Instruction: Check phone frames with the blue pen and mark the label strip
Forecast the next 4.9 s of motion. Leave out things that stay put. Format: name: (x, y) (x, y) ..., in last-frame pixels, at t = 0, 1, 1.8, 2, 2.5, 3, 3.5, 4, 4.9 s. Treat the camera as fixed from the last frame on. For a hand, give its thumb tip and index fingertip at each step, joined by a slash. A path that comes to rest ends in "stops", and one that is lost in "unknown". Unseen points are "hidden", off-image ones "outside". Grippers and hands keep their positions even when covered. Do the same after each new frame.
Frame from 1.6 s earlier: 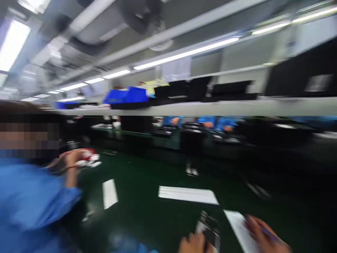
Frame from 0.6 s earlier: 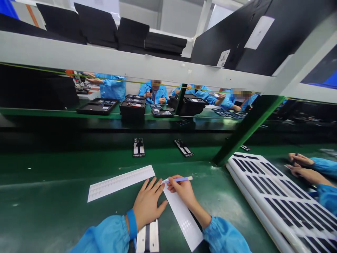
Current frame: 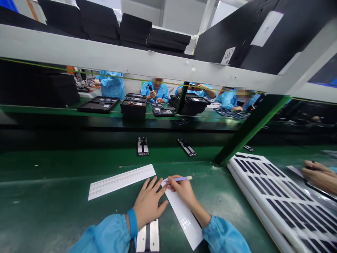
blue pen-like tweezers: (180, 179) (182, 180) (169, 196) (166, 199) (164, 200) (163, 199) (163, 200) (169, 199) (168, 196)
black and silver phone frame: (147, 235) (147, 235) (147, 235) (147, 235) (148, 229) (149, 228) (149, 228) (149, 232) (148, 228)
left hand: (166, 202)/(169, 185) (167, 201)/(170, 185) (135, 208)/(141, 196) (137, 213)/(142, 199) (131, 205)/(141, 198) (132, 206)/(144, 200) (134, 210)/(146, 204) (132, 207)/(142, 201) (137, 211)/(146, 199)
right hand: (169, 176)/(167, 180) (171, 176)/(169, 178) (157, 192)/(156, 195) (152, 198)/(152, 200) (149, 198)/(149, 201) (150, 198)/(150, 203) (150, 198)/(149, 203) (158, 191)/(155, 195) (156, 192)/(154, 195)

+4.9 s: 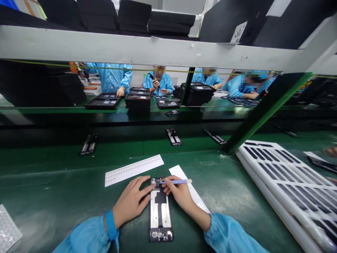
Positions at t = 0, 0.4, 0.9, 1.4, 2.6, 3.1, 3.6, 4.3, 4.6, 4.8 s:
blue pen-like tweezers: (176, 182) (176, 183) (176, 181) (180, 171) (184, 233) (182, 232) (182, 229) (180, 211) (136, 176) (131, 171)
left hand: (149, 195)/(156, 185) (151, 201)/(156, 186) (143, 186)/(146, 178) (127, 174)/(131, 167) (150, 238)/(155, 236) (150, 238)/(155, 236) (151, 239)/(156, 235) (138, 220)/(142, 215) (108, 188)/(112, 179) (111, 190)/(114, 181)
right hand: (165, 178)/(164, 182) (165, 179)/(163, 182) (163, 181)/(163, 182) (167, 171)/(168, 171) (167, 236)/(164, 237) (166, 234)/(163, 237) (166, 232)/(163, 238) (164, 212)/(163, 212) (124, 180)/(128, 180) (119, 175)/(123, 177)

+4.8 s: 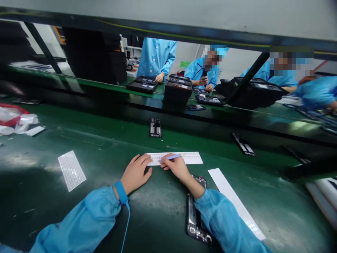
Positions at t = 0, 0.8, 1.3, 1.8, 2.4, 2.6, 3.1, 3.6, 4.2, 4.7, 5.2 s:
blue pen-like tweezers: (171, 157) (168, 158) (213, 180) (238, 244) (237, 241) (236, 242) (234, 241) (235, 245) (241, 237) (272, 228) (309, 217)
black and silver phone frame: (197, 211) (197, 211) (197, 211) (198, 203) (200, 203) (200, 202) (201, 202) (202, 203) (209, 203) (210, 199) (210, 195)
left hand: (150, 167)/(154, 160) (151, 167)/(155, 159) (155, 170)/(159, 161) (186, 236)/(201, 229) (186, 236)/(201, 231) (185, 236)/(201, 232) (188, 239)/(203, 235) (186, 236)/(199, 231) (189, 237)/(208, 237) unknown
right hand: (161, 157)/(161, 159) (159, 159)/(158, 160) (195, 177)/(191, 179) (215, 232)/(209, 233) (214, 231)/(208, 233) (214, 232)/(209, 233) (212, 232)/(208, 233) (212, 233)/(209, 234) (225, 232)/(210, 224) unknown

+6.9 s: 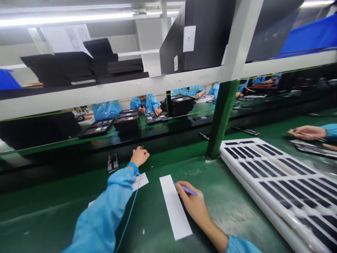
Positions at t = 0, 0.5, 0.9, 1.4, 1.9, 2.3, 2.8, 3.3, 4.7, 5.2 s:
blue pen-like tweezers: (189, 190) (181, 173) (175, 175) (175, 176) (175, 176) (165, 193) (159, 197) (158, 198) (109, 202) (155, 227)
black and silver phone frame: (140, 149) (149, 212) (149, 231) (149, 231) (149, 231) (149, 231) (145, 227) (143, 228) (122, 225) (122, 225)
left hand: (150, 157)/(149, 159) (164, 234)/(165, 220) (168, 196)/(166, 181) (168, 197)/(167, 181) (168, 196)/(166, 181) (136, 217)/(139, 207) (143, 224)/(143, 206) (143, 221)/(145, 205) (94, 211)/(99, 207) (103, 232)/(114, 223)
right hand: (178, 185)/(176, 186) (169, 172)/(170, 176) (165, 174)/(166, 177) (165, 174)/(166, 178) (165, 174)/(167, 176) (152, 192)/(156, 194) (146, 199)/(150, 202) (146, 199)/(151, 203) (93, 209)/(102, 208) (138, 226)/(142, 225)

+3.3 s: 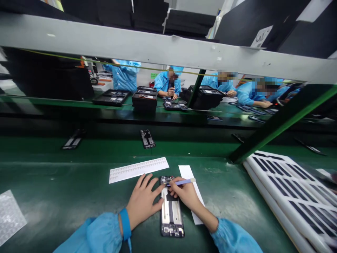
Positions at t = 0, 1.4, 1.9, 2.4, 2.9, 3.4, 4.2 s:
blue pen-like tweezers: (181, 183) (131, 173) (191, 211) (201, 236) (202, 235) (201, 235) (198, 233)
black and silver phone frame: (171, 207) (158, 201) (158, 201) (170, 204) stops
left hand: (163, 198)/(166, 185) (113, 176)/(117, 174) (127, 198)/(138, 193) outside/(173, 233) stops
right hand: (171, 180)/(171, 185) (117, 175)/(122, 176) (172, 205)/(170, 203) (184, 229)/(180, 230) (183, 229)/(180, 230) (183, 228)/(180, 230) (183, 231)/(181, 228)

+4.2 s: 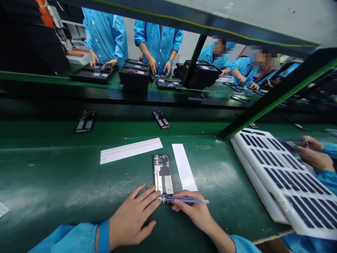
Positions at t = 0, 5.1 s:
blue pen-like tweezers: (187, 200) outside
right hand: (174, 200)/(172, 198) outside

